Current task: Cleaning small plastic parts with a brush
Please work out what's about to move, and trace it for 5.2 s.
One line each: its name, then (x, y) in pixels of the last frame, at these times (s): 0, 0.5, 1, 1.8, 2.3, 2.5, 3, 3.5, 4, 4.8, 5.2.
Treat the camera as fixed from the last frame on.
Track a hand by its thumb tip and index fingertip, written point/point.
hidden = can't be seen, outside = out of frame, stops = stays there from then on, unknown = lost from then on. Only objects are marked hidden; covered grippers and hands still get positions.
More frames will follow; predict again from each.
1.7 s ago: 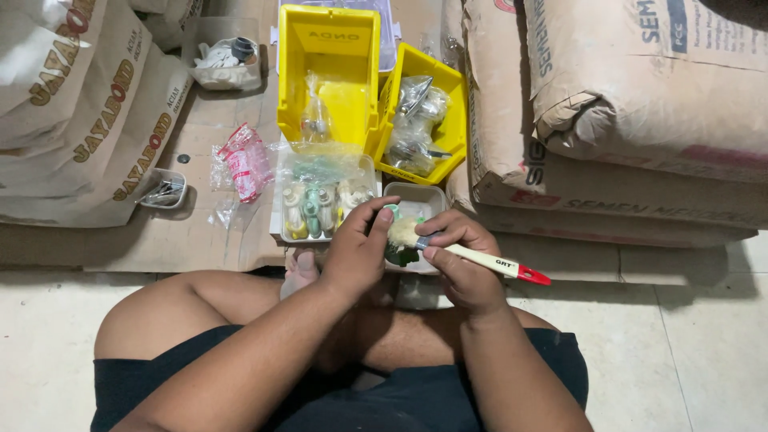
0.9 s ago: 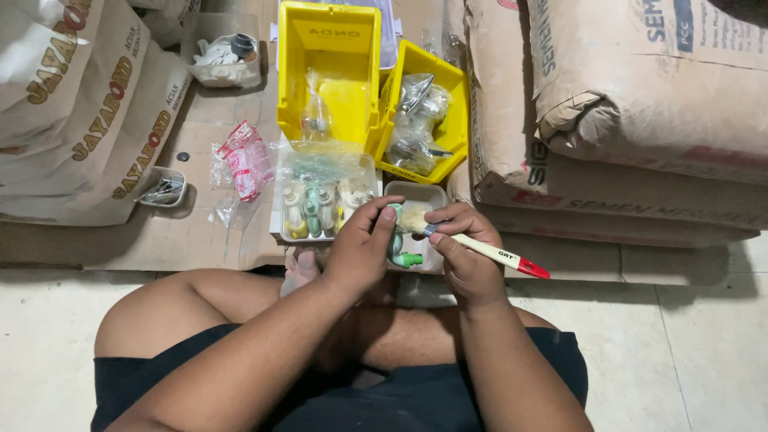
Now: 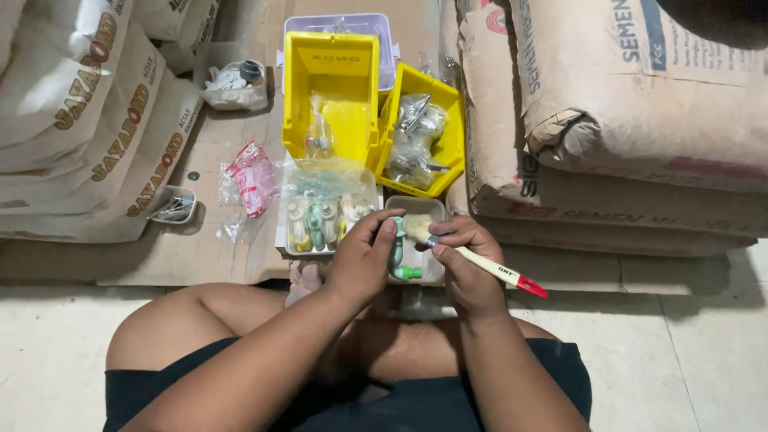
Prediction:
green plastic faucet: (398, 250) (396, 249) (393, 255) (397, 251) (394, 255) (403, 255) (398, 259) (397, 267) stops
cream paintbrush with red tip: (475, 259) (469, 257) (458, 284) (473, 266) (472, 249) (473, 257) (472, 259) (469, 265) (473, 270) (483, 267) (480, 273)
left hand: (389, 220)/(403, 208) (390, 220)/(402, 210) (383, 226)/(398, 214) (403, 236)/(401, 224) (396, 226)/(395, 218) (391, 225)/(402, 218) (382, 225)/(394, 236) (381, 230)/(395, 237) (383, 232)/(397, 243) (389, 226)/(398, 241) (396, 229)/(400, 238)
right hand: (435, 243)/(445, 244) (427, 246)/(440, 247) (413, 270)/(427, 272) (430, 253)/(443, 257) (419, 249)/(436, 240) (416, 252)/(434, 244) (422, 252)/(437, 248) (416, 263)/(433, 257) (420, 258)/(438, 256) (429, 257)/(444, 256) (422, 273)/(444, 265)

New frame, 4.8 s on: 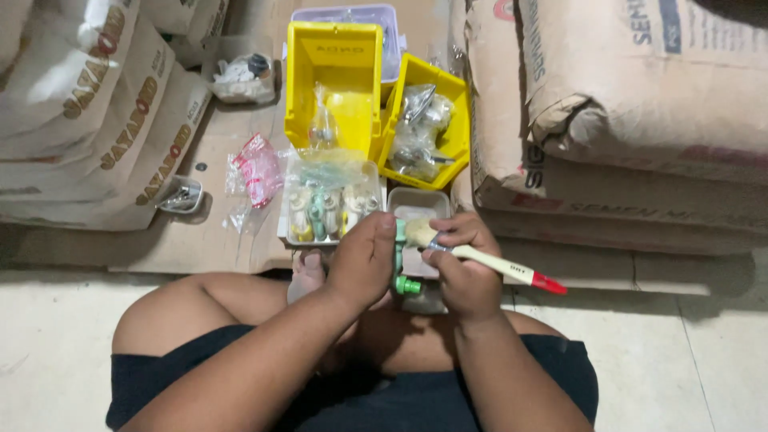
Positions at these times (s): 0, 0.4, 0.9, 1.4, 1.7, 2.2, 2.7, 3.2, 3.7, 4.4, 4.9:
green plastic faucet: (400, 257) (399, 261) (400, 266) (397, 262) (396, 264) (398, 261) (398, 260) (392, 261) (385, 251) stops
cream paintbrush with red tip: (484, 259) (479, 264) (481, 252) (475, 261) (472, 270) (480, 256) (479, 259) (468, 252) (469, 268) (460, 265) (459, 255)
left hand: (388, 216)/(398, 232) (394, 218)/(400, 228) (394, 222)/(400, 235) (385, 220)/(395, 231) (385, 220)/(394, 230) (385, 220)/(397, 230) (387, 219)/(397, 230) (386, 219)/(397, 220) (372, 214)/(396, 212) (376, 218)/(398, 212) (360, 218)/(395, 215)
right hand: (428, 248)/(444, 247) (420, 263)/(442, 256) (428, 246)/(446, 242) (419, 257)/(436, 253) (413, 266)/(431, 260) (426, 251)/(442, 247) (423, 257)/(439, 250) (421, 249)/(434, 244) (410, 257)/(429, 252) (403, 259)/(421, 253) (411, 250)/(424, 244)

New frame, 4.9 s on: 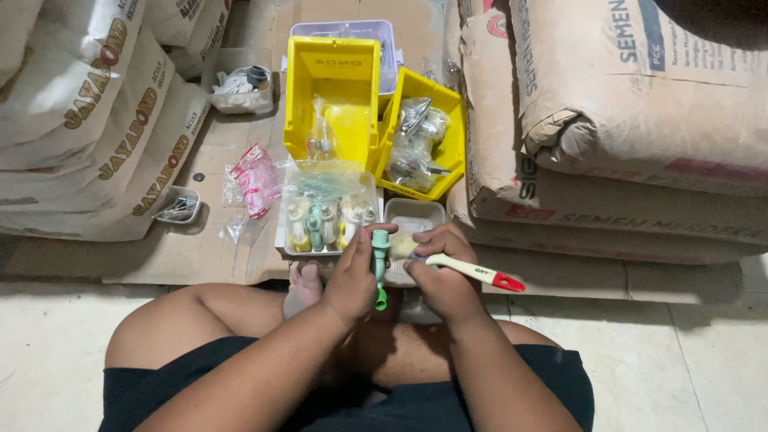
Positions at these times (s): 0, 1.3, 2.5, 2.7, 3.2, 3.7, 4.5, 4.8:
green plastic faucet: (380, 265) (384, 258) (383, 257) (381, 253) (384, 251) (390, 245) (396, 226) (398, 228)
cream paintbrush with red tip: (456, 265) (473, 264) (460, 264) (470, 261) (452, 276) (467, 267) (487, 263) (468, 256)
left hand: (358, 229)/(392, 226) (369, 222)/(394, 223) (379, 220)/(379, 220) (382, 218)/(383, 216) (378, 223)/(387, 222) (376, 227)/(382, 220) (379, 214)/(394, 195) (391, 214)/(405, 198)
right hand: (409, 260)/(421, 254) (416, 261)/(432, 253) (421, 246)/(425, 246) (435, 244)/(438, 242) (411, 261)/(413, 254) (421, 254)/(427, 246) (434, 246)/(443, 239) (423, 239)/(430, 232)

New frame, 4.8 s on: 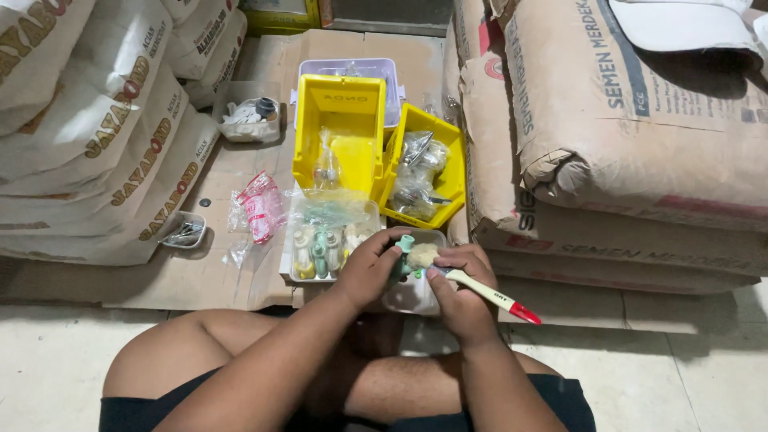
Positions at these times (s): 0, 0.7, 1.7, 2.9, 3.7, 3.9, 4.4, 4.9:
green plastic faucet: (403, 257) (399, 262) (406, 258) (414, 265) (410, 264) (415, 267) (412, 268) (405, 265)
cream paintbrush with red tip: (473, 286) (464, 277) (474, 276) (482, 303) (495, 285) (489, 292) (483, 300) (480, 301)
left hand: (397, 243)/(411, 228) (396, 246)/(405, 231) (399, 245)/(406, 225) (404, 251)/(413, 227) (404, 249)/(409, 223) (406, 255)/(415, 228) (404, 256)/(411, 225) (434, 281)/(407, 229)
right hand: (429, 269)/(436, 262) (423, 264)/(431, 257) (437, 259)/(446, 257) (439, 270)/(447, 263) (454, 262)/(463, 248) (442, 265)/(453, 251) (438, 271)/(449, 259) (433, 272)/(443, 261)

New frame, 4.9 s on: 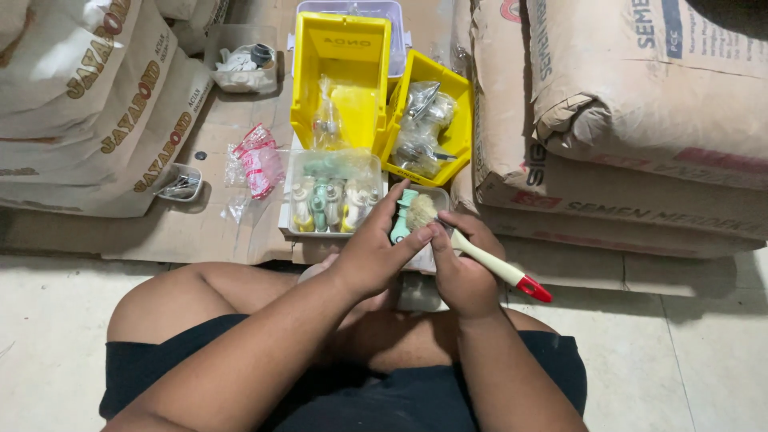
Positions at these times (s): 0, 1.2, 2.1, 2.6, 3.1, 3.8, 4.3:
left hand: (433, 233)/(407, 181) (406, 219)/(407, 198) (404, 205)/(412, 180) (405, 208)/(412, 186) (416, 221)/(398, 198) (389, 201)/(403, 185) (399, 224)/(391, 201)
right hand: (432, 225)/(443, 214) (432, 224)/(440, 217) (438, 223)/(448, 218) (426, 239)/(437, 235) (433, 223)/(439, 217) (426, 231)/(432, 224) (423, 229)/(429, 221)

